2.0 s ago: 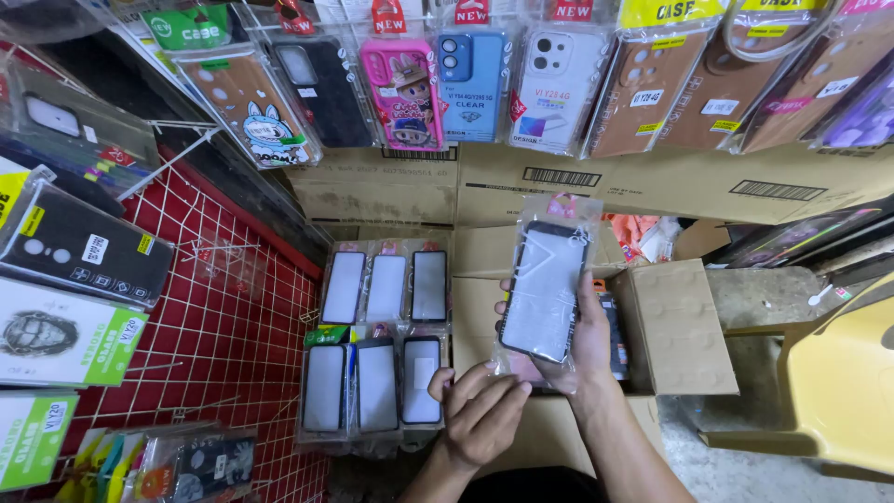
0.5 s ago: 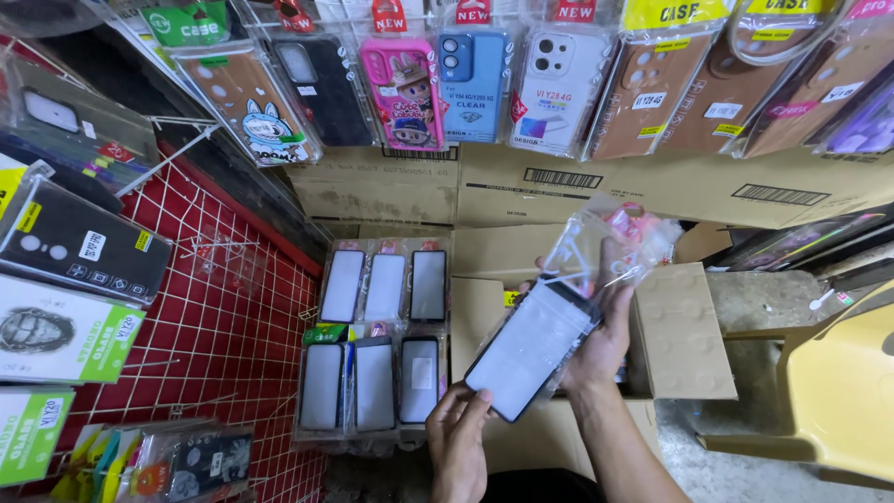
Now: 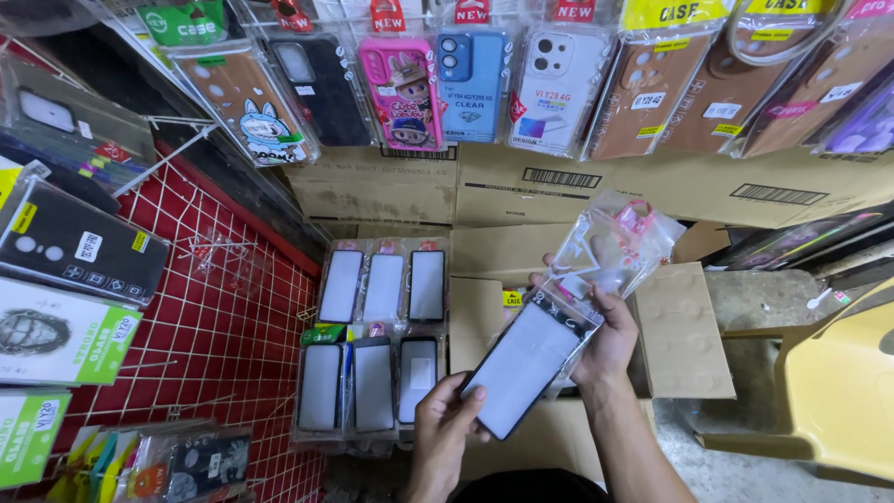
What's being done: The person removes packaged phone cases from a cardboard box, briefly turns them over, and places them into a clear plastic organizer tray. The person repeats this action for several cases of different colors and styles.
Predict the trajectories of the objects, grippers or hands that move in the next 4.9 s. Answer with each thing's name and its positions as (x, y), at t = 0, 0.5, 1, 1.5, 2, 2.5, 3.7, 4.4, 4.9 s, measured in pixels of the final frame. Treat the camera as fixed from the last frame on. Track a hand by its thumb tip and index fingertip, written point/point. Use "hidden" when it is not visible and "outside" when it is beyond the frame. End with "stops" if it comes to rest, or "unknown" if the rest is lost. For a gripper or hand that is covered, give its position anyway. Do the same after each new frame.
brown patterned LV phone case: (531, 363) (408, 356) (442, 323) (520, 313) (528, 320) (511, 328) (389, 390) stops
clear plastic sleeve with red label: (603, 265) (591, 286) (552, 305) (552, 301) (533, 314) (514, 323) (392, 388) stops
left hand: (481, 390)/(485, 381) (411, 389)/(441, 380) (456, 362)/(479, 358) (489, 351)/(487, 343) (495, 359)/(483, 347) (479, 368)/(467, 344) (356, 430)/(344, 429) (306, 430)/(286, 419) (324, 413)/(303, 405)
right hand: (600, 289)/(588, 245) (593, 294)/(578, 272) (547, 326)/(533, 280) (554, 332)/(539, 289) (539, 325)/(544, 279) (518, 319)/(517, 286) (383, 355)/(389, 342) (418, 373)/(418, 357) (400, 413)/(401, 395)

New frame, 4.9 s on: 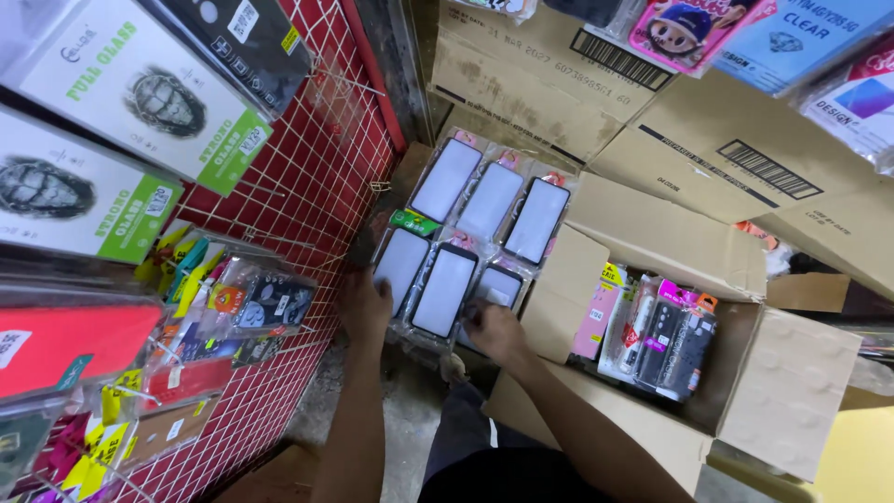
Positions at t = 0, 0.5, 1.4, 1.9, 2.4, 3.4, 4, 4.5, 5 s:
black phone case with white insert: (659, 340) (659, 340) (659, 340) (669, 336) (640, 322) (448, 299) (446, 308) (438, 302) (449, 290)
clear sleeve with magenta 'pro cam case' header: (662, 330) (662, 330) (662, 330) (671, 328) (644, 312) (446, 281) (446, 288) (436, 285) (449, 272)
left hand: (386, 284)/(369, 266) (407, 278)/(400, 263) (640, 366)/(644, 345) (655, 375)/(639, 360) (620, 339)/(615, 330) (432, 349)/(428, 330) (485, 410)/(441, 353) (422, 378)/(402, 346) (433, 378)/(417, 348)
right hand: (463, 321)/(469, 305) (503, 329)/(504, 314) (674, 369)/(681, 362) (683, 375)/(681, 358) (648, 339)/(661, 330) (466, 318)/(464, 303) (472, 283)/(409, 279) (462, 274)/(393, 281) (484, 265)/(409, 272)

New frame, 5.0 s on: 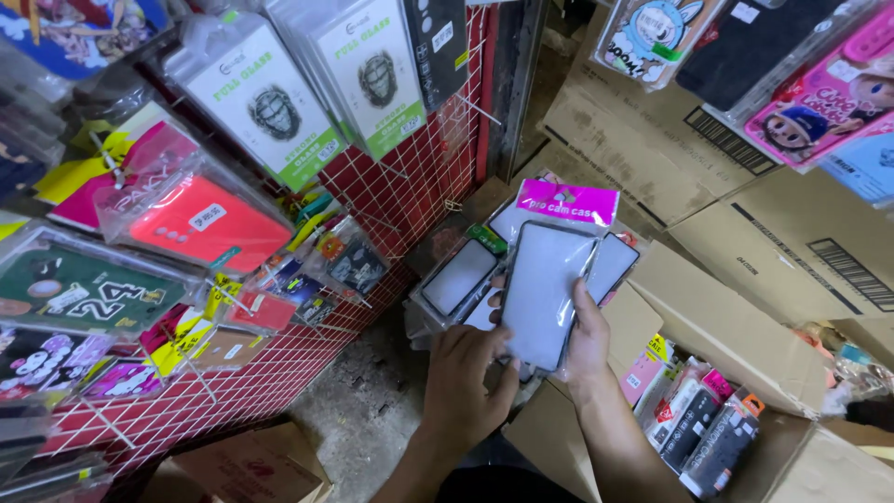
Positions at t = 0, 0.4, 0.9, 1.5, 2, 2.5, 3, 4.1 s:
black phone case with white insert: (545, 295) (550, 284) (566, 289) (548, 308) (534, 344) (504, 343) (464, 376) (559, 302)
clear sleeve with magenta 'pro cam case' header: (549, 279) (555, 277) (573, 277) (566, 282) (581, 277) (544, 274) (582, 273) (564, 294)
left hand: (514, 364)/(509, 333) (534, 388)/(537, 379) (520, 351)/(517, 356) (505, 356)/(511, 368) (483, 371)/(483, 378) (456, 377)/(458, 365) (411, 400)/(417, 379) (507, 336)/(503, 321)
right hand: (587, 280)/(512, 269) (594, 261)/(531, 246) (628, 284)/(549, 244) (625, 284)/(545, 250) (613, 282)/(595, 234) (571, 284)/(558, 281) (613, 264)/(590, 242) (586, 304)/(573, 276)

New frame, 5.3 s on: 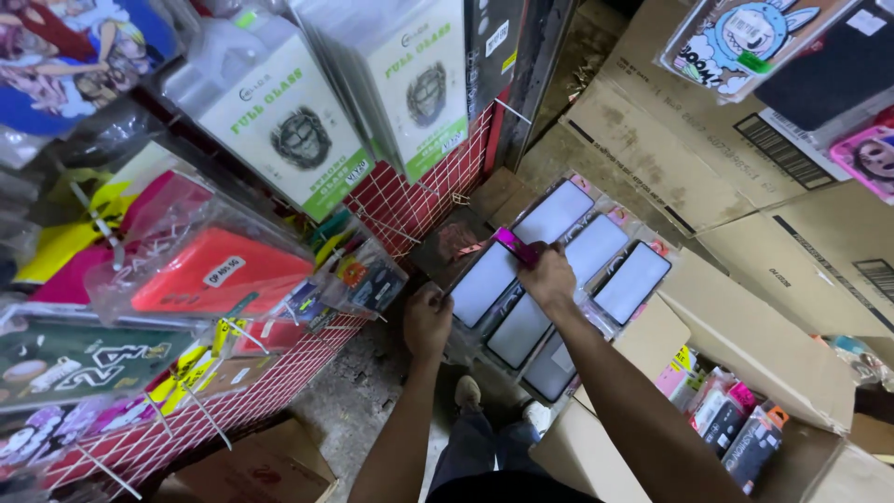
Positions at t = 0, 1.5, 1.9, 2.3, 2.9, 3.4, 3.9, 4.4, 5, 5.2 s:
black phone case with white insert: (485, 284) (468, 275) stops
translucent phone case with barcode insert: (751, 453) (751, 453) (751, 453) (741, 441) (748, 446) (772, 446) (745, 454) (714, 439) (728, 448) (728, 446)
clear sleeve with orange-pink hang tab: (756, 446) (756, 446) (756, 446) (747, 434) (750, 439) (776, 430) (750, 436) (723, 433) (720, 417) (717, 413)
left hand: (449, 296)/(437, 295) (603, 404)/(610, 393) (640, 449)/(646, 436) (647, 455)/(649, 443) (654, 452)/(654, 440) (699, 486)/(689, 441) outside/(651, 478) outside (627, 483)/(622, 474) (619, 476)/(621, 475)
right hand: (519, 260)/(527, 251) (685, 404)/(694, 389) (700, 422)/(740, 405) (686, 423)/(757, 402) (733, 424)/(769, 397) (816, 436)/(714, 383) (794, 432)/(685, 362) (757, 404)/(659, 348) (796, 415)/(701, 356) (799, 416)/(697, 355)

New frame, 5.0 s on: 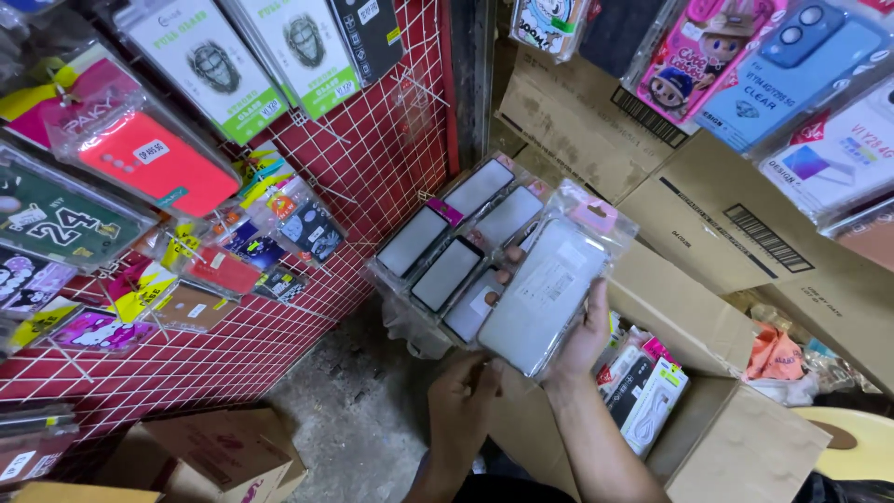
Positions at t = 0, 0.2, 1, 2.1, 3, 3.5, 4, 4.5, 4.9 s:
translucent phone case with barcode insert: (543, 295) (547, 297) (539, 313) (533, 324) (524, 328) (470, 346) (547, 296) (565, 302) (552, 300)
clear sleeve with orange-pink hang tab: (550, 284) (554, 286) (553, 290) (549, 299) (576, 274) (612, 260) (558, 289) (565, 297) (556, 296)
left hand: (498, 363)/(500, 362) (497, 364)/(503, 367) (499, 366)/(496, 393) (490, 371)/(491, 381) (482, 358)/(483, 356) (427, 370)/(429, 353) (514, 332)/(502, 302) (519, 329)/(479, 288) (508, 340)/(488, 315)
right hand: (606, 277)/(539, 239) (611, 279)/(540, 242) (618, 268)/(541, 237) (607, 250)/(570, 241) (599, 269)/(572, 258) (627, 256)/(612, 242) (624, 283)/(543, 266) (591, 290)/(555, 274) (576, 287)/(563, 273)

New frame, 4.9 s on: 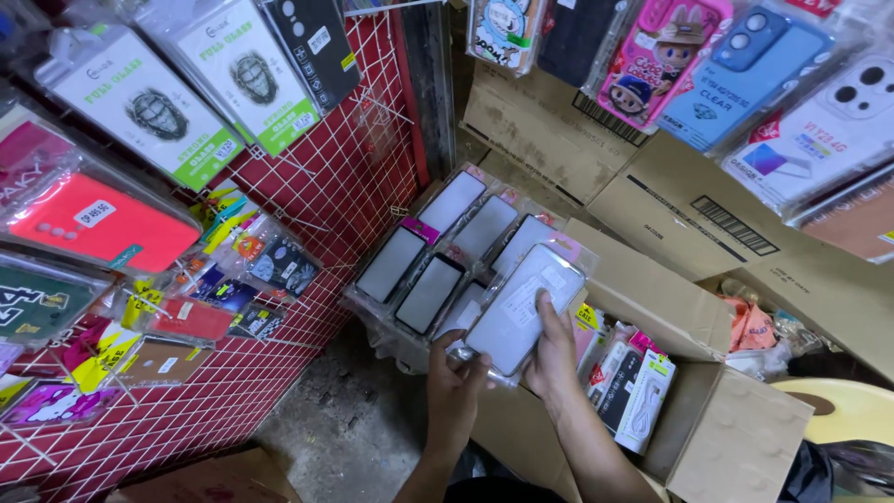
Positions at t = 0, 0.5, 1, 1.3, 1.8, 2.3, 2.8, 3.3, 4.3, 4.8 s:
translucent phone case with barcode insert: (525, 309) (448, 307) (439, 300) (438, 297) stops
clear sleeve with orange-pink hang tab: (529, 305) (451, 304) (443, 296) (442, 292) stops
packaged black case with pink PRO CAM header: (622, 377) (622, 377) (622, 377) (622, 377) (622, 377) (622, 377) (622, 377) (629, 384) (683, 323) (638, 314)
left hand: (486, 357)/(463, 332) (417, 338)/(399, 323) (413, 322)/(388, 312) (410, 323)/(382, 309) (437, 330)/(431, 319) (586, 394)/(592, 381) (629, 425)/(610, 405) (602, 408)/(592, 398) (609, 399)/(618, 364) (582, 399)/(582, 370)
right hand: (547, 296)/(533, 282) (484, 281)/(486, 271) (473, 271)/(473, 262) (468, 267)/(478, 249) (547, 309)/(553, 303) (644, 428)/(654, 423) (629, 425)/(665, 409) (629, 427)/(669, 407) (727, 326)/(638, 296) (686, 310)/(600, 283)

